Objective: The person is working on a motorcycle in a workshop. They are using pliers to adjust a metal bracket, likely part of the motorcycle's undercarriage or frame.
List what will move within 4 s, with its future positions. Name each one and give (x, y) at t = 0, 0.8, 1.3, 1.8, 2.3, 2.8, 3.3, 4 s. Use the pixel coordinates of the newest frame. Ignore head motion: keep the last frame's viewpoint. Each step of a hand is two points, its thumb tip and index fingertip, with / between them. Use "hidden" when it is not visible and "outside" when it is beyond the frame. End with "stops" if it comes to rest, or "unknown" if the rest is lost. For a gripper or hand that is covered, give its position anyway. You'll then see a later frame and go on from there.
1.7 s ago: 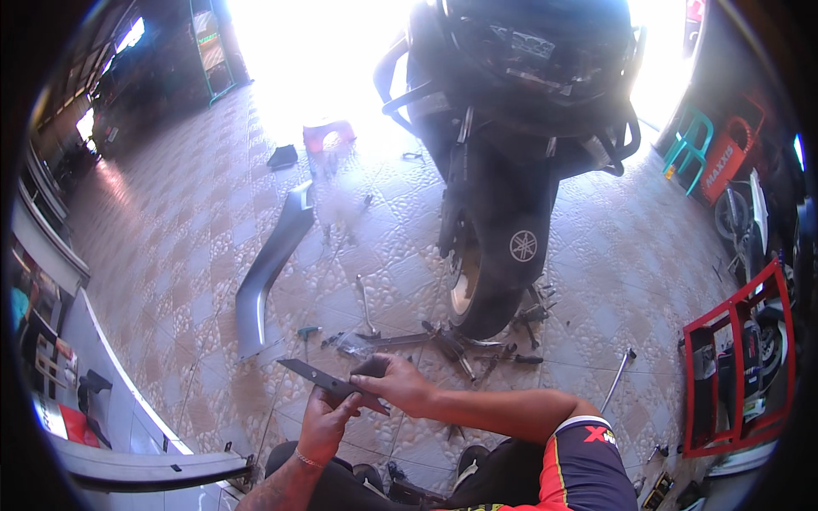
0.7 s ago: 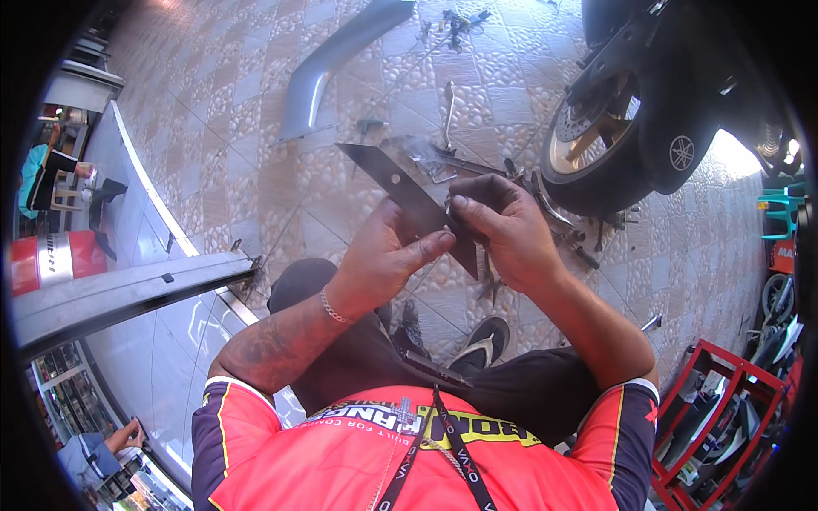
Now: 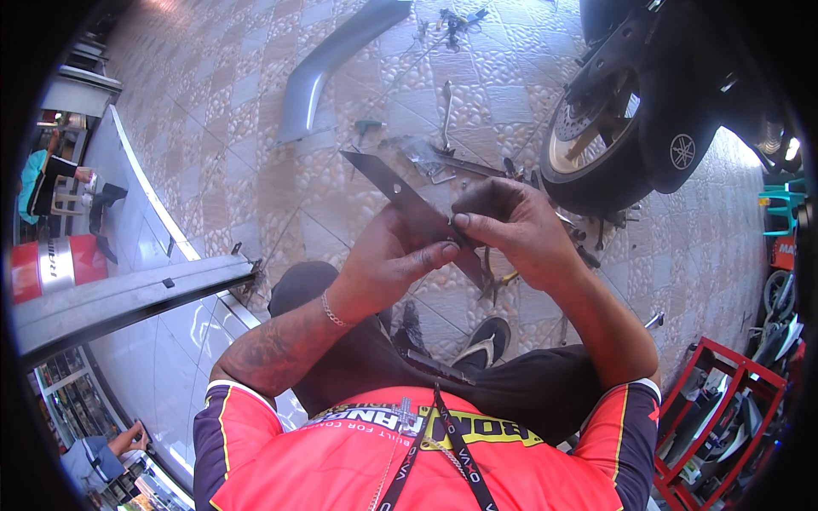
flat black metal bracket with holes: (417, 212) (380, 208) (386, 210) (382, 204) (370, 201) stops
left hand: (453, 253)/(446, 217) (406, 229)/(393, 197) (418, 235)/(414, 214) (417, 226)/(405, 190) (401, 220)/(390, 186) (403, 223)/(391, 185) (400, 219)/(389, 181) (400, 220)/(387, 179)
right hand: (460, 219)/(454, 210) (428, 239)/(435, 222) (432, 239)/(436, 214) (434, 235)/(427, 204) (428, 232)/(428, 208) (424, 229)/(425, 208) (423, 225)/(424, 208) (420, 223)/(420, 204)

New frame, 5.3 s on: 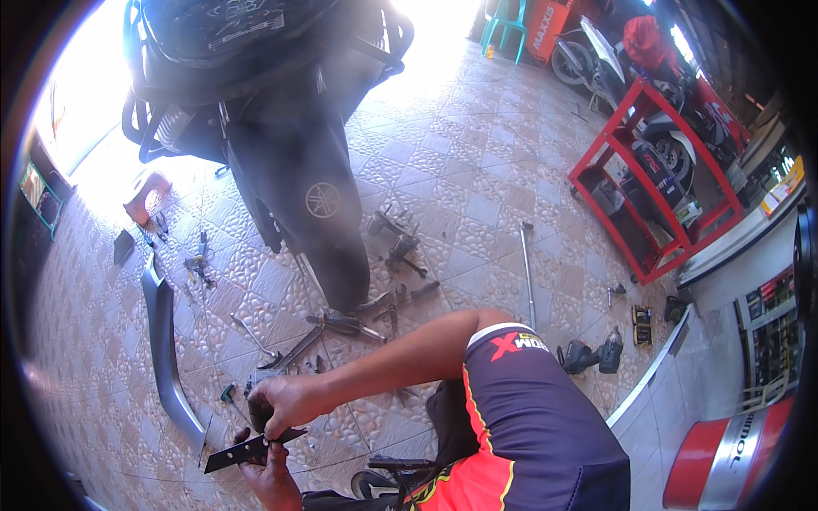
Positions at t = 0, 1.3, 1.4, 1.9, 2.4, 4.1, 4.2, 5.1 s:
left hand: (270, 443)/(244, 429) (277, 441)/(275, 430) (277, 440)/(275, 430) (279, 441)/(276, 430) (281, 441)/(270, 427) (280, 445)/(257, 427) (280, 444)/(254, 425) (281, 442)/(265, 426)

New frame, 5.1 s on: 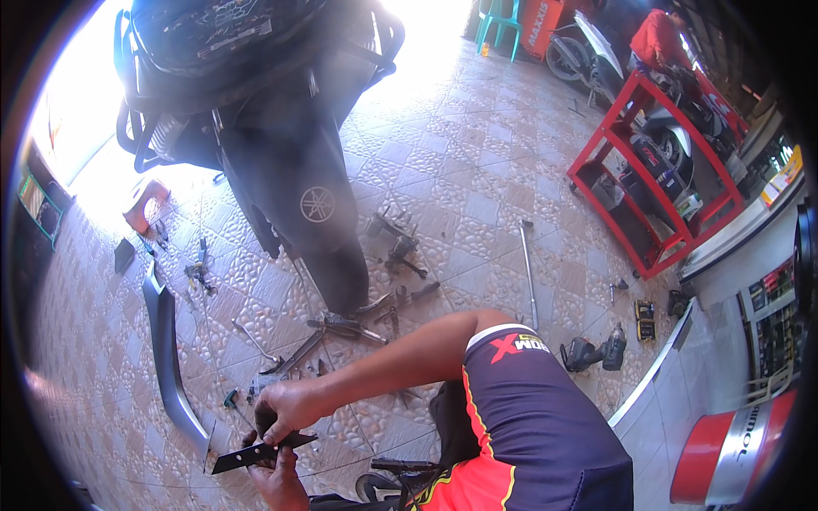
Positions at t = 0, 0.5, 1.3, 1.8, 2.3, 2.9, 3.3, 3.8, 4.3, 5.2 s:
flat black metal bracket with holes: (259, 454) (266, 450) (243, 414) (246, 411) (251, 407) (268, 405) (266, 411) (265, 415) (270, 415) (273, 413)
left hand: (282, 447)/(266, 432) (288, 444)/(275, 430) (270, 440)/(249, 425) (283, 428)/(270, 405) (282, 415)/(264, 393) (298, 412)/(283, 390) (295, 417)/(277, 393) (296, 420)/(269, 395) (300, 421)/(275, 397) (301, 421)/(277, 400)
right hand: (272, 443)/(271, 436) (291, 441)/(274, 439) (274, 429)/(253, 421) (292, 428)/(271, 423) (285, 417)/(276, 399) (290, 414)/(288, 389) (288, 423)/(287, 400) (301, 421)/(284, 406) (301, 417)/(287, 405) (303, 414)/(291, 403)

